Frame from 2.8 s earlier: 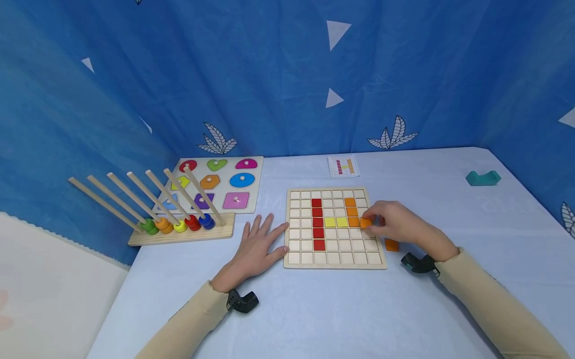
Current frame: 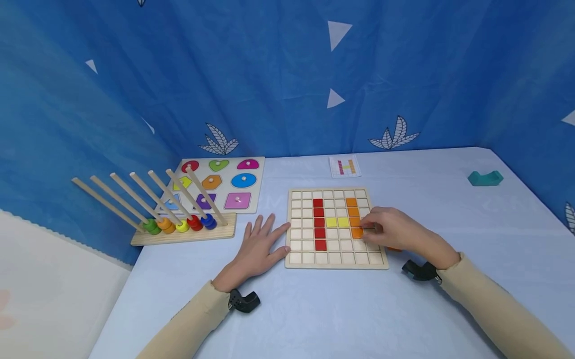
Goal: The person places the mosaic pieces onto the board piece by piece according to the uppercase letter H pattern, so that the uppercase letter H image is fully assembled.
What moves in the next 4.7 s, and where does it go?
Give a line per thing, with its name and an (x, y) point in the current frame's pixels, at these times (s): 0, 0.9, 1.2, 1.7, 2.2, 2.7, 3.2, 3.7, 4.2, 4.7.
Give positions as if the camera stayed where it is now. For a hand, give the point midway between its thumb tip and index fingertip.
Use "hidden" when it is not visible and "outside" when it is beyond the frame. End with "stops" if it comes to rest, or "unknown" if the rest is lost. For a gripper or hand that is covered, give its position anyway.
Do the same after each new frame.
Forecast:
orange square mosaic tile: (394, 249) (393, 243) (394, 243) (392, 243) (391, 239) (388, 236) (381, 238) (369, 237) (361, 238) hidden
right hand: (363, 236) (390, 248) (391, 249) (390, 248) (389, 244) (386, 242) (378, 244) (364, 244) (357, 244) unknown

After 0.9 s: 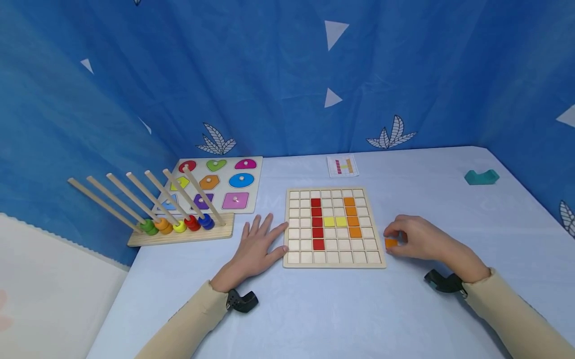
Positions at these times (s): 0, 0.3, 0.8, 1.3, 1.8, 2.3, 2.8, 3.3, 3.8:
orange square mosaic tile: (391, 242) (391, 242) (390, 242) (389, 238) (386, 235) (378, 237) (367, 236) (359, 237) hidden
right hand: (387, 247) (388, 247) (387, 247) (387, 243) (383, 241) (376, 243) (362, 243) (354, 244) unknown

